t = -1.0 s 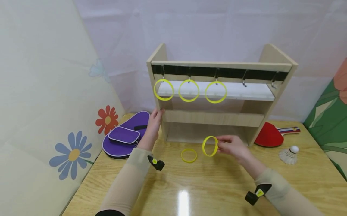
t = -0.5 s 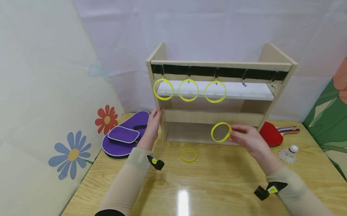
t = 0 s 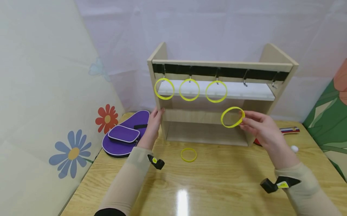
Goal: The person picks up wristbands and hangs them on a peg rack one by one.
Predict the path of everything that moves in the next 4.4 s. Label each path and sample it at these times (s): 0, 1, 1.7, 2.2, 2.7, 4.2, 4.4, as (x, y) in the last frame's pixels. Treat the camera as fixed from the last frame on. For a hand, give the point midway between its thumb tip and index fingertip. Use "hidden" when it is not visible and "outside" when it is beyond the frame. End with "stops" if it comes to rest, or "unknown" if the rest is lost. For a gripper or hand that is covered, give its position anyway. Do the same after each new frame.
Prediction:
yellow wristband: (233, 117) (247, 91) (244, 93) stops
right hand: (229, 116) (242, 94) (237, 98) (234, 99) (229, 107) (190, 140) (188, 142)

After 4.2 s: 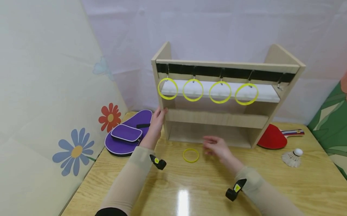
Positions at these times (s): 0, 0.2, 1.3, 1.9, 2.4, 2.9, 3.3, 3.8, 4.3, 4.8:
yellow wristband: (191, 155) (191, 155) (191, 155) (192, 157) (199, 152) (209, 145) (220, 137) (240, 123) (264, 104) (281, 93)
right hand: (192, 141) (191, 142) (186, 151) (187, 152) (195, 148) (206, 141) (217, 133) (235, 120) (261, 105) (275, 97)

